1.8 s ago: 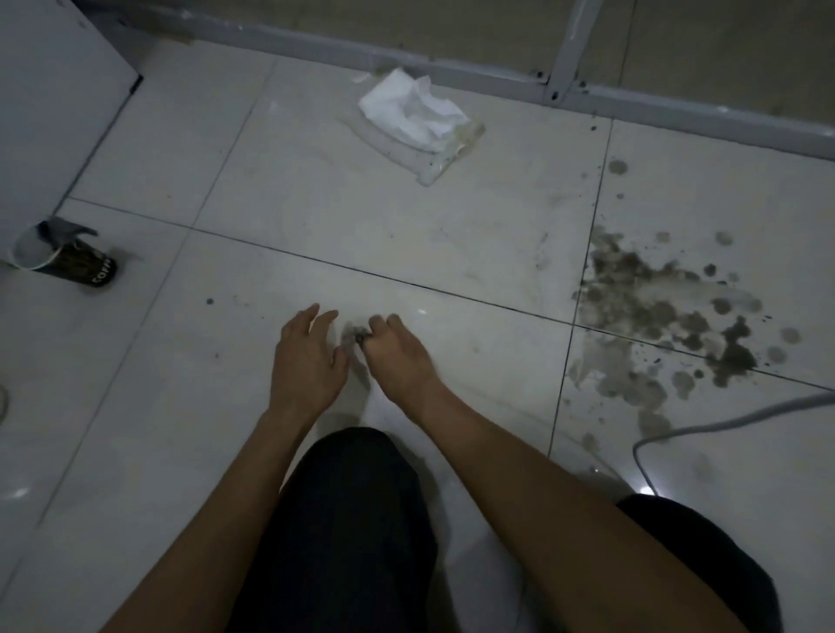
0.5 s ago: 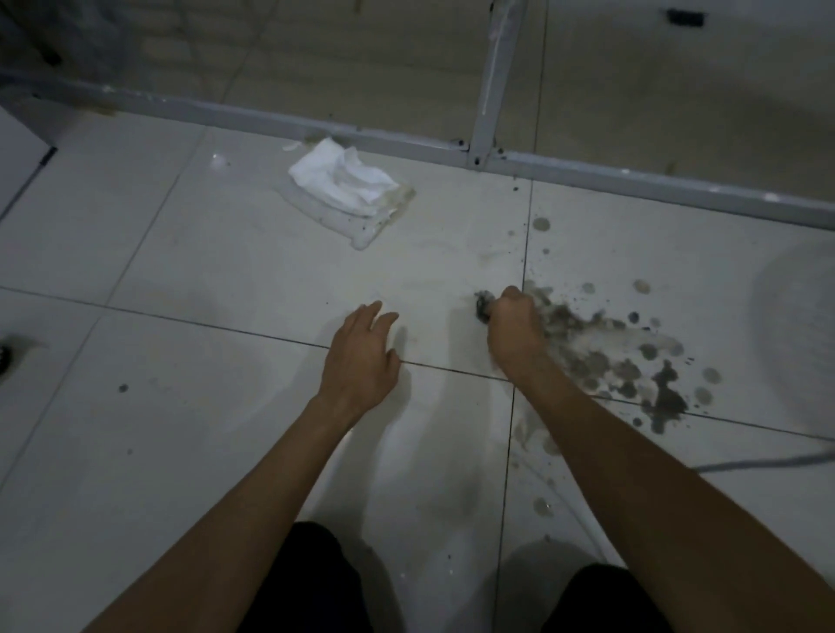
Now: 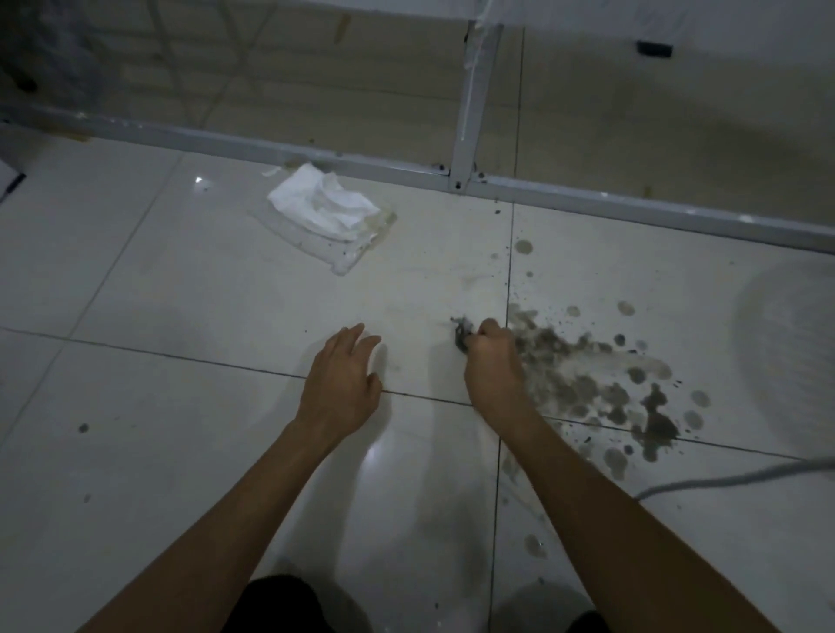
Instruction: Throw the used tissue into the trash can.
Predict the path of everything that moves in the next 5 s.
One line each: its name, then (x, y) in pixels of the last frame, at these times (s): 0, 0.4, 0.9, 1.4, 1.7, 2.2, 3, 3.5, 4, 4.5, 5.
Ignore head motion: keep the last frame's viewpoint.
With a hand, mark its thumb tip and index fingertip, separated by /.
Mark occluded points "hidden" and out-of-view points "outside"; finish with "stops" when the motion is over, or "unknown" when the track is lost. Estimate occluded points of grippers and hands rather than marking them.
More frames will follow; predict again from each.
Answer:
small dirty crumpled tissue: (463, 334) (381, 310) (492, 255) (329, 326) (343, 352) (397, 345) (348, 332) (405, 361) (491, 445) (342, 351) (179, 375)
left hand: (370, 374)/(373, 332) (332, 340)/(325, 304) (345, 339)/(343, 303) (310, 354)/(310, 321) (335, 356)/(335, 335) (398, 350)/(404, 339) (340, 341)/(348, 340) (397, 373)/(411, 372) (482, 446)/(489, 441) (330, 360)/(340, 356) (171, 390)/(177, 379)
right hand: (488, 358)/(474, 347) (399, 323)/(384, 314) (506, 268)/(499, 257) (361, 358)/(351, 351) (371, 335)/(359, 324) (480, 290)/(469, 267) (470, 318)/(455, 295) (445, 319)/(429, 297) (504, 326)/(488, 302) (450, 332)/(433, 310) (348, 353)/(330, 331)

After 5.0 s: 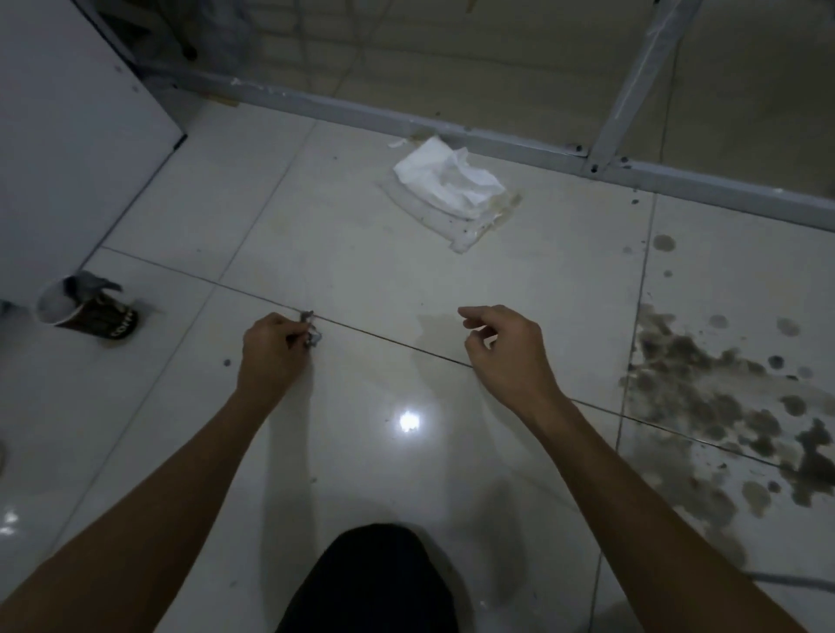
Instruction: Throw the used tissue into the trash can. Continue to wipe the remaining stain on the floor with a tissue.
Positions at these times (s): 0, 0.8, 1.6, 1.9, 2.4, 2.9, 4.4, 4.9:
small dirty crumpled tissue: (308, 330) (310, 372) (559, 538) (603, 502) outside hidden hidden hidden
left hand: (301, 342)/(306, 333) (307, 387)/(317, 376) (542, 543)/(548, 549) (608, 515)/(606, 503) outside unknown
right hand: (476, 333)/(459, 309) (459, 340)/(441, 316) (615, 382)/(594, 350) (732, 410)/(716, 372) outside unknown

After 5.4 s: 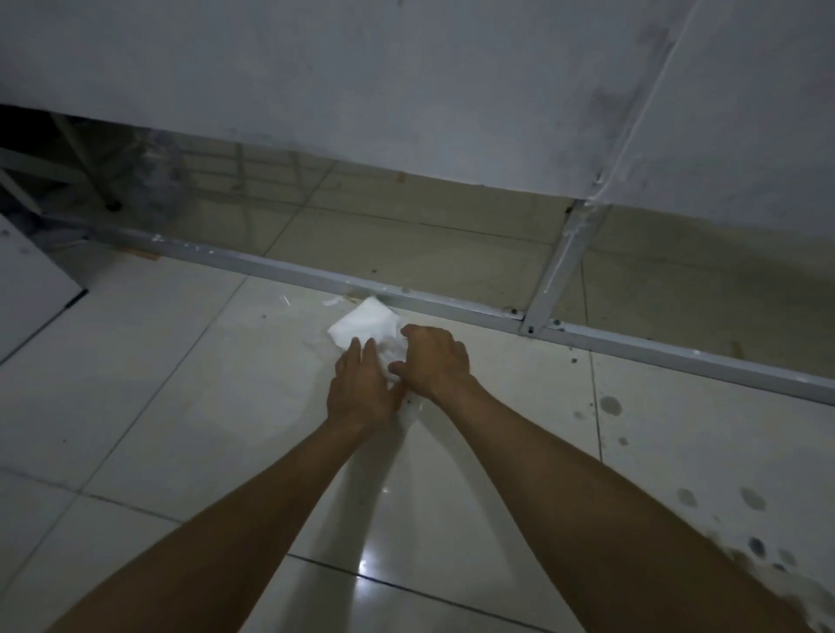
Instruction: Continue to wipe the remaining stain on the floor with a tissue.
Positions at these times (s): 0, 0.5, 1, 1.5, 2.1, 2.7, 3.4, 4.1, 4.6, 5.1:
white tissue sheet: hidden (425, 356) (436, 359) (441, 329) (575, 365) (746, 550) outside outside stops
left hand: (408, 375)/(366, 336) (431, 405)/(386, 345) (435, 410)/(388, 348) (434, 412)/(388, 351) (483, 361)/(508, 378) (750, 595)/(711, 493) outside outside/(643, 607) (479, 450)/(449, 395) (455, 390)/(388, 353)
right hand: (392, 358)/(405, 336) (422, 338)/(437, 340) (413, 338)/(441, 320) (466, 273)/(469, 280) (655, 337)/(651, 317) outside outside outside/(777, 590) (516, 379)/(524, 357) (462, 329)/(467, 343)

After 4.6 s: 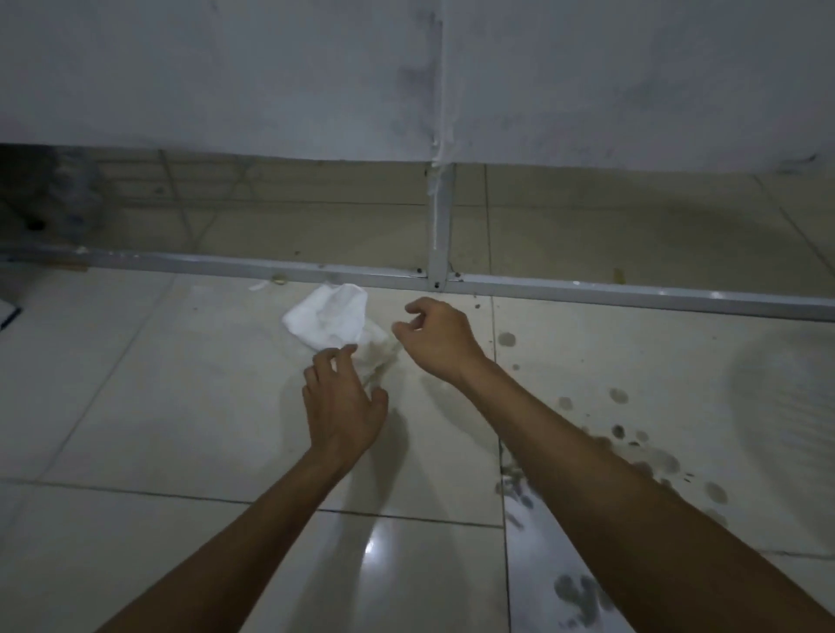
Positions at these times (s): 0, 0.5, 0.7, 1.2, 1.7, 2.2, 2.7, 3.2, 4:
white tissue sheet: (561, 574) (561, 574) (561, 574) (561, 574) (561, 574) (561, 574) (585, 621) (584, 629) (581, 595)
white tissue sheet: (339, 311) (343, 312) (348, 309) (416, 291) (574, 385) (609, 493) (594, 471) (595, 472) (594, 494)
left hand: (379, 389)/(349, 348) (366, 346)/(305, 323) (365, 350)/(311, 328) (371, 334)/(340, 296) (517, 401)/(498, 360) (549, 498)/(533, 444) (613, 524)/(573, 471) (602, 528)/(579, 466) outside/(561, 530)
right hand: (393, 323)/(408, 306) (357, 290)/(366, 303) (357, 259)/(372, 274) (449, 231)/(457, 262) (651, 377)/(641, 399) (715, 509)/(717, 495) (602, 503)/(610, 455) (602, 510)/(620, 463) (638, 626)/(621, 528)

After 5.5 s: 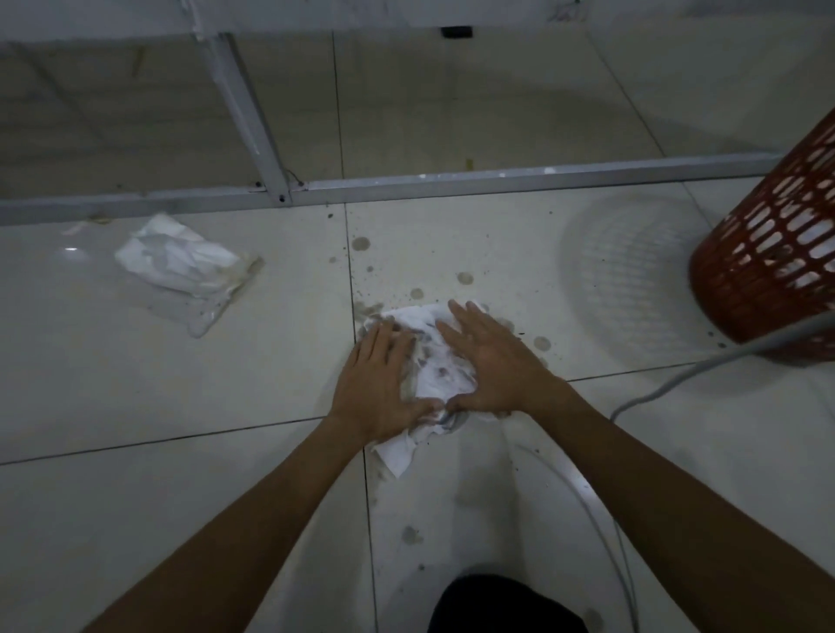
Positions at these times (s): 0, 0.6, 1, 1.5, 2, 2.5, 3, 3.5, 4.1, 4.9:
white tissue sheet: (428, 415) (435, 395) (437, 402) (443, 383) (421, 375) (418, 294) (340, 315) (337, 374) (336, 373) (431, 306)
white tissue sheet: (434, 355) (432, 370) (435, 388) (443, 380) (423, 375) (424, 294) (345, 315) (340, 374) (339, 373) (435, 306)
left hand: (446, 402)/(405, 327) (438, 410)/(412, 352) (436, 425)/(424, 366) (418, 382)/(419, 374) (335, 381)/(347, 354) (303, 345)/(313, 320) (298, 349)/(305, 325) (290, 375)/(301, 349) (304, 389)/(313, 361) (333, 372)/(345, 348)
right hand: (442, 403)/(440, 317) (447, 403)/(443, 356) (447, 414)/(442, 363) (423, 422)/(466, 367) (403, 389)/(428, 349) (400, 319)/(412, 272) (357, 350)/(328, 319) (368, 404)/(332, 387) (361, 400)/(330, 378) (446, 336)/(432, 296)

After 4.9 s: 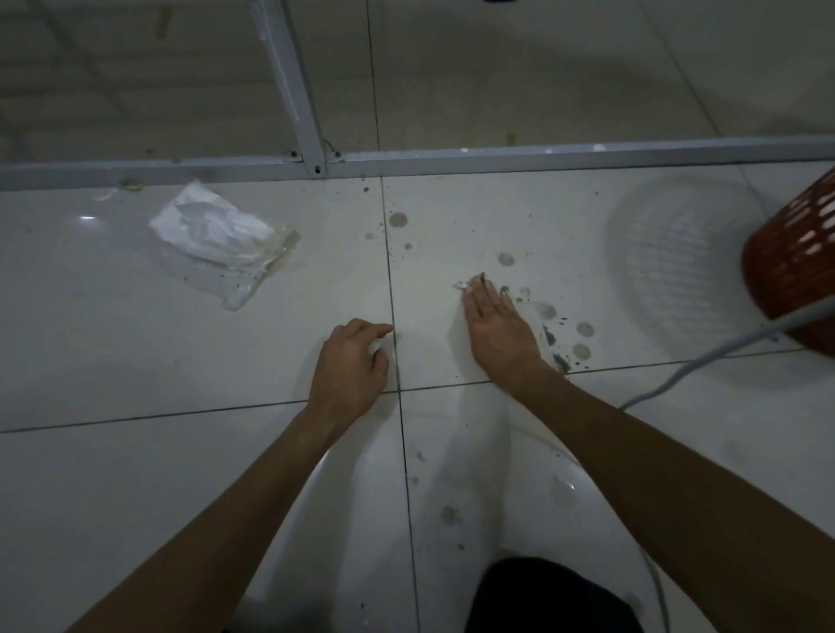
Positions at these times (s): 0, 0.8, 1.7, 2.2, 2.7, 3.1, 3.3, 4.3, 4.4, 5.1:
white tissue sheet: (478, 287) (597, 358) (561, 372) (525, 294) (506, 283) (487, 230) (440, 216) (439, 228) (428, 236) (392, 422)
white tissue sheet: (478, 287) (597, 358) (561, 372) (525, 294) (506, 283) (487, 230) (440, 216) (439, 228) (428, 236) (392, 422)
left hand: (375, 351)/(387, 327) (421, 361)/(435, 335) (450, 371)/(464, 347) (419, 334)/(432, 309) (390, 307)/(404, 284) (356, 292)/(366, 271) (339, 291)/(349, 272) (304, 302)/(314, 278) (311, 303)/(320, 277) (373, 429)/(392, 402)
right hand: (487, 319)/(475, 276) (574, 379)/(595, 354) (567, 442)/(562, 393) (515, 312)/(519, 272) (521, 297)/(527, 262) (475, 246)/(489, 221) (438, 242)/(438, 206) (444, 254)/(439, 217) (429, 264)/(425, 231) (407, 426)/(391, 418)

